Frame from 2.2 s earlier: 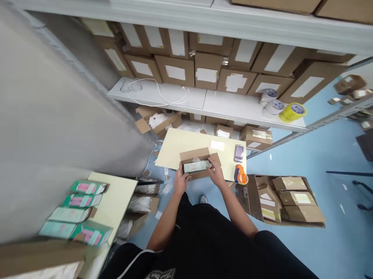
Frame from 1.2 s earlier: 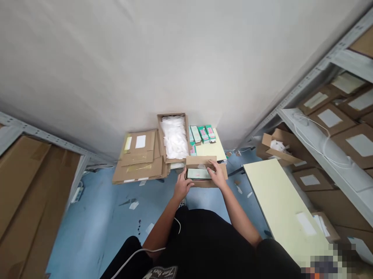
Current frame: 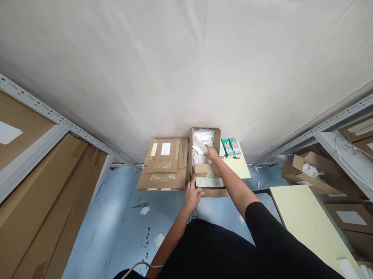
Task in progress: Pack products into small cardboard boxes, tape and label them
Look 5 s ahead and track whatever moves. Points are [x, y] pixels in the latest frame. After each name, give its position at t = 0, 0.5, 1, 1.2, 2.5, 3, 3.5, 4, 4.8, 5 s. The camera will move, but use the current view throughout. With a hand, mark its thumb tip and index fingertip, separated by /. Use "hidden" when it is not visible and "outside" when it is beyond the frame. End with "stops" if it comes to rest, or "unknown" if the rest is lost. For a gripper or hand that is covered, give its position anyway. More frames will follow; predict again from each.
small cardboard box: [210, 181] [210, 184] [234, 191] [259, 199] [339, 242] [331, 242] [336, 242] [334, 244] [341, 266] [345, 278]
mint green product carton: [209, 182] [210, 185] [228, 191] [253, 199] [339, 241] [329, 240] [332, 241] [334, 242] hidden hidden
clear air cushion: [202, 147] [206, 150] [235, 193] [261, 202] [339, 239] [329, 238] [331, 239] [333, 241] hidden hidden
left hand: [202, 193]/[203, 193] [202, 196]/[203, 197] [224, 202]/[224, 202] [246, 208]/[245, 208] [311, 222]/[317, 226] [316, 225]/[321, 218] [317, 227]/[315, 225] [322, 229]/[349, 232] [328, 257]/[336, 255] [329, 267]/[338, 265]
right hand: [205, 154]/[206, 145] [210, 154]/[208, 153] [233, 206]/[236, 187] [262, 215]/[264, 202] [363, 278]/outside outside [329, 247]/[335, 253] [333, 263]/[342, 277] outside outside

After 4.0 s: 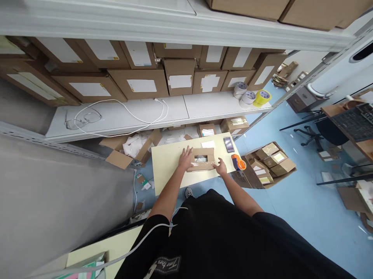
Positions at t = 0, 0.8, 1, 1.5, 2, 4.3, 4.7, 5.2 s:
small cardboard box: [202, 159] [213, 162] [218, 160] [216, 162] [215, 163] [217, 162] stops
orange and blue tape dispenser: [238, 163] [237, 161] [236, 162] [237, 159] [223, 158] [219, 159] [220, 160] [240, 157]
left hand: [194, 167]/[192, 148] [211, 171]/[208, 162] [216, 170]/[213, 161] [215, 174]/[209, 161] [214, 173]/[210, 161] [206, 161]/[201, 163] [210, 160]/[208, 163] [209, 160]/[208, 163]
right hand: [212, 164]/[218, 159] [237, 164]/[238, 161] [236, 165]/[237, 164] [239, 162]/[239, 161] [230, 160]/[226, 158] [224, 159]/[226, 157] [223, 159]/[226, 156] [243, 156]/[246, 154]

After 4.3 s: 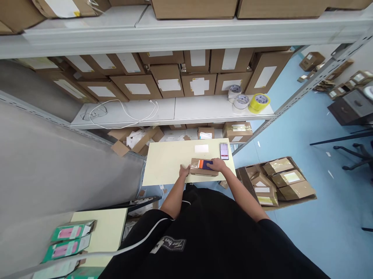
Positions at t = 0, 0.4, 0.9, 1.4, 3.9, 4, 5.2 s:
small cardboard box: [203, 167] [204, 168] [204, 167] [189, 165] [180, 163] [174, 161] [166, 160]
orange and blue tape dispenser: [206, 164] [207, 165] [230, 167] [199, 163] [199, 168] [188, 163] [182, 159]
left hand: [190, 164]/[188, 165] [194, 163]/[194, 167] [193, 163]/[194, 167] [178, 161]/[179, 164] [169, 159]/[170, 158] [165, 158]/[165, 157] [158, 154]/[159, 152]
right hand: [206, 165]/[210, 164] [206, 165]/[212, 163] [229, 166]/[235, 165] [197, 162]/[205, 163] [197, 165]/[202, 168] [187, 161]/[192, 164] [179, 162]/[185, 159]

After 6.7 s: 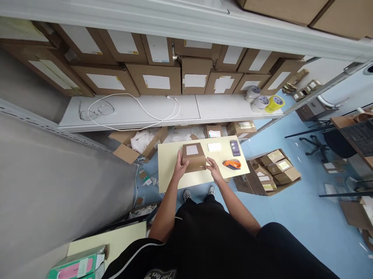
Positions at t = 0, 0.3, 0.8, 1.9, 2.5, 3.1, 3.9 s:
white shipping label: [214, 146] [214, 146] [214, 146] [220, 144] [230, 146] [245, 143] [207, 137]
left hand: [188, 161]/[179, 151] [192, 163]/[186, 154] [200, 164]/[190, 158] [209, 153]/[205, 145] [230, 143]/[228, 145] [229, 138]/[225, 140] [210, 143]/[207, 144]
right hand: [205, 166]/[206, 157] [209, 165]/[210, 154] [216, 154]/[219, 149] [225, 146]/[224, 146] [239, 147]/[236, 141] [249, 142]/[245, 144] [221, 144]/[219, 142]

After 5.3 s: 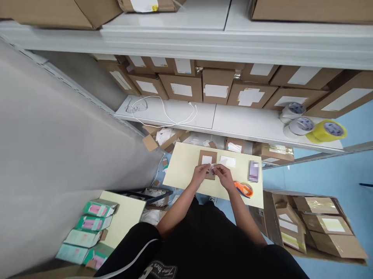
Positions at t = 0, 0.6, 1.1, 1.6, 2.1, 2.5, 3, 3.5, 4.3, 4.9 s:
small cardboard box: [207, 164] [207, 164] [207, 164] [207, 164] [207, 164] [207, 164] [207, 164] [207, 164] [202, 164] [200, 158]
white shipping label: [211, 167] [204, 162] [153, 153] [140, 158] [191, 154] [205, 165] [205, 164] [204, 164] [201, 163] hidden
label backing paper: hidden hidden [184, 150] [152, 145] hidden hidden hidden hidden hidden hidden
left hand: [211, 164]/[213, 170] [200, 161]/[202, 168] [139, 155]/[148, 159] [130, 161]/[136, 162] [183, 168]/[183, 163] [198, 168]/[195, 168] [201, 167]/[199, 168] [200, 167]/[199, 168] [199, 168]/[201, 160] [194, 165]/[193, 154]
right hand: [214, 169]/[213, 171] [202, 163]/[206, 167] [183, 153]/[187, 151] [153, 144]/[157, 146] [186, 161]/[188, 161] [204, 170]/[204, 171] [209, 170]/[212, 166] [209, 171]/[211, 167] [217, 174]/[216, 177] [197, 166]/[199, 165]

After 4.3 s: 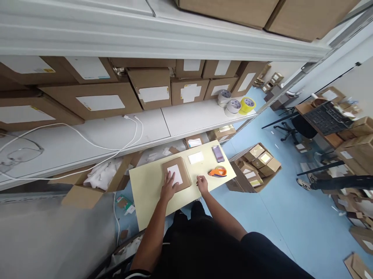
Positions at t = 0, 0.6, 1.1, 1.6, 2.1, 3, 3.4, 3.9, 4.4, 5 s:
small cardboard box: [176, 175] [170, 170] [223, 160] [241, 162] stops
white shipping label: [175, 174] hidden hidden [266, 158] hidden hidden hidden hidden hidden hidden
left hand: [177, 182]/[175, 173] [171, 183]/[163, 172] [239, 167]/[234, 156] [267, 154]/[266, 147] [234, 161]/[232, 156] [203, 165]/[203, 166] [203, 166]/[201, 168] [203, 165]/[203, 166] [214, 166]/[214, 166] [204, 164]/[207, 167]
right hand: [197, 175]/[197, 178] [176, 181]/[176, 179] [245, 171]/[244, 169] [273, 168]/[270, 165] [250, 157]/[247, 153] [222, 163]/[222, 160] [220, 167]/[221, 168] [216, 176]/[216, 173] [222, 176]/[220, 173] [217, 179]/[213, 174]

